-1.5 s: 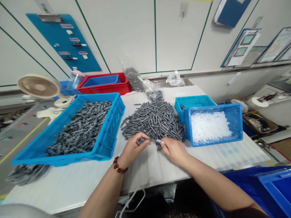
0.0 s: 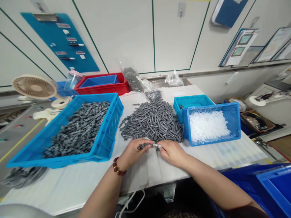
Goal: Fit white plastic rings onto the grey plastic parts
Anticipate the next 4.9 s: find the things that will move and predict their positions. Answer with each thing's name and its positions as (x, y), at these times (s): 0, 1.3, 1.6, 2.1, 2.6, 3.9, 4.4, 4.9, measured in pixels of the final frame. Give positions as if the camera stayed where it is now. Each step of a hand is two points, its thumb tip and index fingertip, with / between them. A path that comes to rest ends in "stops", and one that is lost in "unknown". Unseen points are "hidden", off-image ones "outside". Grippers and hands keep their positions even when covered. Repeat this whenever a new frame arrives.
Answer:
small white ring-fitting tool: (157, 146) (158, 141) (158, 141) (156, 140) (157, 145) (160, 143) (165, 137) (163, 142)
bunch of grey plastic parts: (143, 146) (76, 118) hidden hidden hidden hidden hidden hidden
bunch of grey plastic parts: hidden hidden hidden hidden hidden (146, 132) (148, 136) (153, 142)
left hand: (150, 145)/(154, 144) (92, 115)/(81, 116) (110, 127)/(108, 125) (130, 145)/(133, 144) (154, 134)/(155, 135) (148, 131)/(151, 128) (150, 135)/(151, 135) (158, 142)/(159, 142)
right hand: (161, 148)/(157, 149) (160, 143)/(158, 142) (160, 144)/(156, 139) (161, 143)/(156, 139) (157, 147)/(155, 144) (161, 145)/(158, 143) (164, 138)/(167, 144) (161, 143)/(164, 145)

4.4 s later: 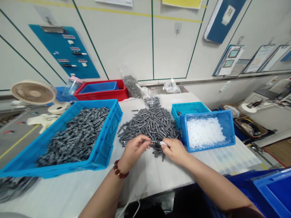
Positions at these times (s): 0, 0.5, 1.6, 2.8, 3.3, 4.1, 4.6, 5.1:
bunch of grey plastic parts: (146, 142) (152, 149) (151, 149) (144, 141) (150, 147) (152, 148) stops
left hand: (149, 141)/(150, 141) (157, 149)/(158, 148) (155, 149)/(159, 148) (148, 140)/(150, 141) (154, 146)/(155, 145) (152, 148)/(157, 146) (153, 148)/(158, 147) (154, 149)/(159, 148)
right hand: (162, 144)/(166, 150) (160, 150)/(162, 151) (160, 148)/(165, 151) (163, 145)/(165, 149) (162, 148)/(164, 150) stops

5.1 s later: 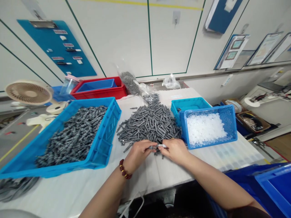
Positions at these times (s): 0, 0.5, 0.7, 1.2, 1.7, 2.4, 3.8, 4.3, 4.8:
bunch of grey plastic parts: (152, 147) (140, 143) (147, 144) (145, 144) (150, 147) (148, 147) (138, 141) (143, 144) (146, 148)
left hand: (154, 147)/(159, 146) (146, 139)/(142, 144) (147, 145)/(147, 145) (152, 143)/(155, 142) (156, 147)/(159, 143) (155, 146)/(158, 145) (146, 139)/(147, 138) (149, 144)/(151, 144) (153, 149)/(154, 149)
right hand: (159, 146)/(165, 148) (161, 142)/(163, 144) (162, 143)/(161, 143) (162, 145)/(163, 148) (159, 148)/(164, 150) (159, 147)/(164, 149) (163, 146)/(162, 148) (162, 147)/(162, 148) (160, 151)/(160, 151)

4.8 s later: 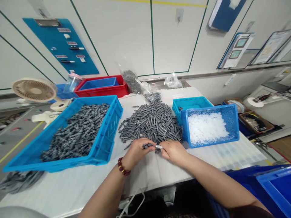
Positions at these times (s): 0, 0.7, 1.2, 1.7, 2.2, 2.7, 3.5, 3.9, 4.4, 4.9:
small white ring-fitting tool: (159, 147) (159, 146) (159, 147) (163, 147) (162, 141) (162, 141) (158, 149) (160, 149) (158, 147) (158, 146)
bunch of grey plastic parts: (147, 146) (148, 146) (147, 146) (149, 148) (134, 139) (142, 140) (147, 148) stops
left hand: (154, 147)/(155, 147) (153, 146)/(156, 145) (152, 146)/(156, 145) (155, 149)/(158, 147) (143, 135)/(139, 141) (147, 139)/(149, 138) (154, 148)/(155, 148) (155, 149)/(156, 149) (151, 146)/(154, 146) (152, 145)/(154, 147)
right hand: (161, 149)/(161, 150) (162, 148)/(160, 149) (162, 148)/(162, 150) (159, 148)/(166, 149) (162, 143)/(163, 143) (164, 144)/(164, 145) (160, 150)/(162, 151) (160, 152)/(162, 151) (162, 149)/(161, 150) (162, 148)/(161, 150)

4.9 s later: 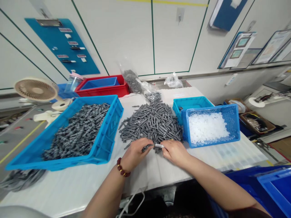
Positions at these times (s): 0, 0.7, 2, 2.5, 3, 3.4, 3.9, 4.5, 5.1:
bunch of grey plastic parts: (146, 148) (148, 147) (142, 143) (139, 140) (143, 144) (146, 147) (150, 150) (144, 146) (146, 149)
left hand: (152, 145)/(154, 147) (153, 146)/(157, 146) (138, 145)/(143, 145) (144, 138)/(144, 137) (151, 145)/(151, 144) (153, 146)/(154, 146) (156, 150)/(158, 148) (152, 146)/(154, 146) (154, 149)/(156, 149)
right hand: (163, 148)/(161, 149) (161, 148)/(163, 150) (163, 145)/(160, 138) (163, 145)/(164, 147) (162, 147)/(164, 149) (161, 149)/(162, 150) (158, 150)/(166, 151) (162, 149)/(159, 148) (158, 151)/(166, 152)

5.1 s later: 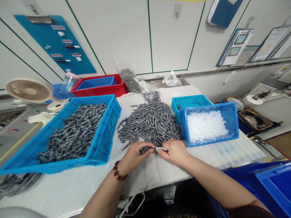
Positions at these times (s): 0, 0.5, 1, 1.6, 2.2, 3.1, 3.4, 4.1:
small white ring-fitting tool: (161, 149) (161, 144) (160, 142) (157, 148) (156, 155) (157, 134) (155, 136) (158, 139)
bunch of grey plastic parts: hidden hidden hidden hidden hidden (145, 133) (145, 139) (144, 141)
left hand: (153, 149)/(155, 149) (147, 143)/(148, 143) unknown
right hand: (158, 151)/(165, 152) (161, 146)/(165, 148) (160, 143)/(162, 145) (156, 151)/(161, 149) (154, 158)/(158, 154) (156, 135)/(157, 139) (155, 137)/(157, 141) (158, 140)/(159, 144)

